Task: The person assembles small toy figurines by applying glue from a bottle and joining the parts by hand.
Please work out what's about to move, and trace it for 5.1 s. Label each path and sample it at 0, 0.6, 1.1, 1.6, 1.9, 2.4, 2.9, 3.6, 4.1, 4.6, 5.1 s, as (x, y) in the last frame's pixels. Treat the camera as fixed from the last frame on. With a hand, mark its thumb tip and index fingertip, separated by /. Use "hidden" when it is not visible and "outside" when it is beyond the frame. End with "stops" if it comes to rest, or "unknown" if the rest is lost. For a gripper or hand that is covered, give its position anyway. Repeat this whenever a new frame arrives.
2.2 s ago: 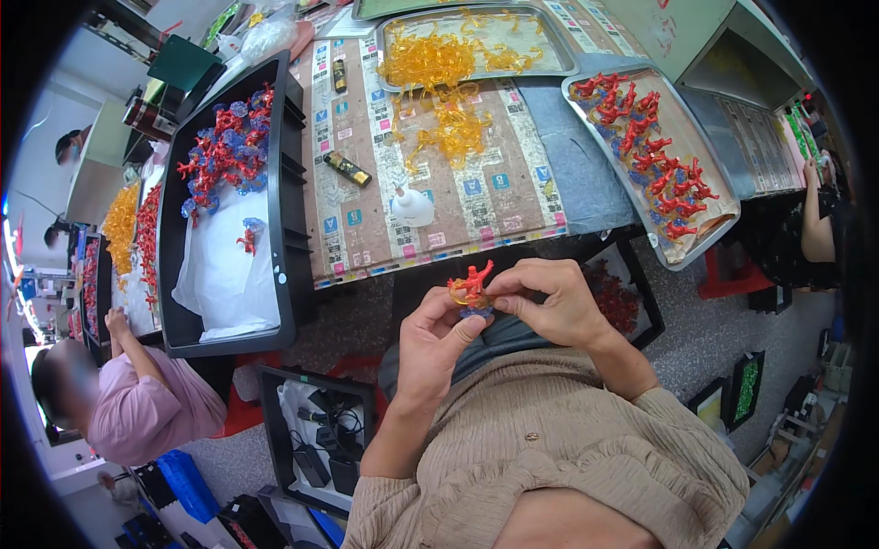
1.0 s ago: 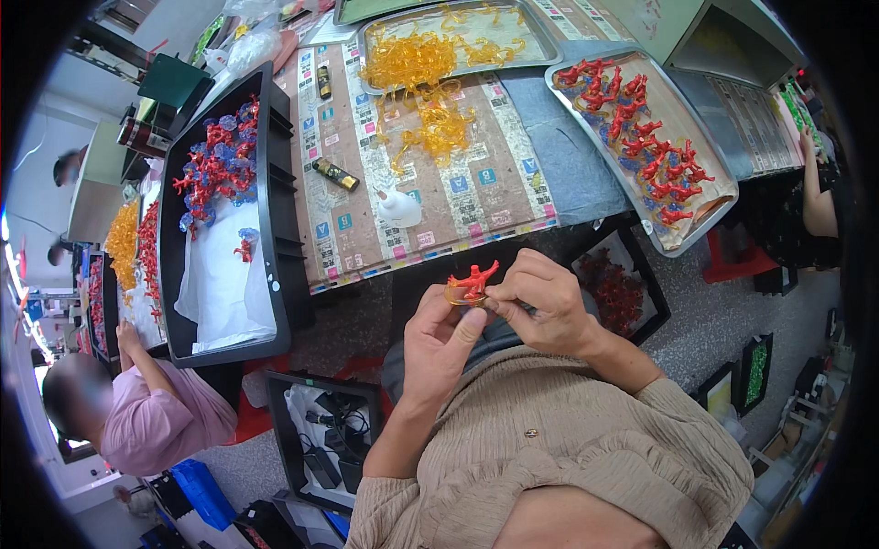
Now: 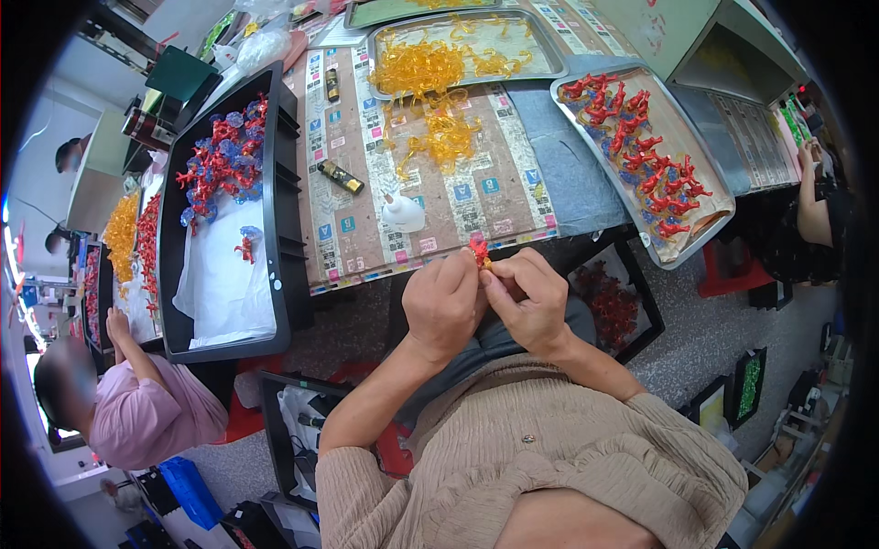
red figurine with blue base and yellow ring: (479, 254) (486, 252) (489, 250) (498, 270) (503, 270) (502, 268) (495, 260) (540, 256) (705, 152) (673, 142) (665, 138)
left hand: (482, 280)/(473, 251) (492, 273)/(481, 280) (492, 272)/(483, 278) (499, 293)/(491, 264) (499, 291)/(492, 270) (502, 289)/(492, 266) (501, 281)/(494, 259) (503, 283)/(518, 266) (365, 346)/(367, 314) (191, 302)/(192, 287) (244, 240)/(257, 222)
right hand: (486, 275)/(490, 269) (503, 261)/(516, 272) (504, 258)/(517, 267) (508, 289)/(481, 272) (510, 291)/(482, 276) (514, 288)/(483, 275) (514, 281)/(503, 258) (569, 253)/(565, 245) (718, 156)/(720, 150) (690, 137)/(689, 132) (668, 232)/(664, 222)

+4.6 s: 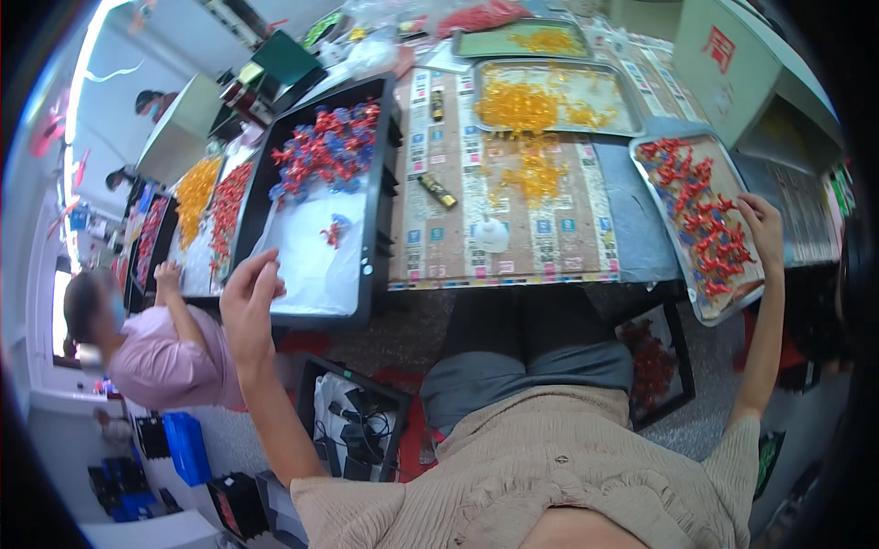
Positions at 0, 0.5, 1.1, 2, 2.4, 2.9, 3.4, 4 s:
red figurine with blue base: (335, 231) (335, 231) (322, 254) (451, 297) (489, 298) (492, 306) (498, 309) (506, 305)
white glue bottle: (490, 235) (490, 235) (490, 235) (546, 259) (607, 305) (608, 313) (597, 319) (592, 325)
left hand: (273, 267)/(276, 254) (329, 228)/(344, 215) (313, 254)/(319, 245) (467, 312)/(465, 284) (511, 318)/(499, 291) (504, 319)/(503, 293) (508, 318)/(500, 292) (524, 331)/(506, 297)
right hand: (742, 203)/(741, 198) (709, 286)/(707, 277) (590, 324)/(589, 315) (534, 273)/(538, 232) (585, 325)/(612, 288) (587, 333)/(609, 299) (575, 338)/(597, 304) (573, 342)/(593, 308)

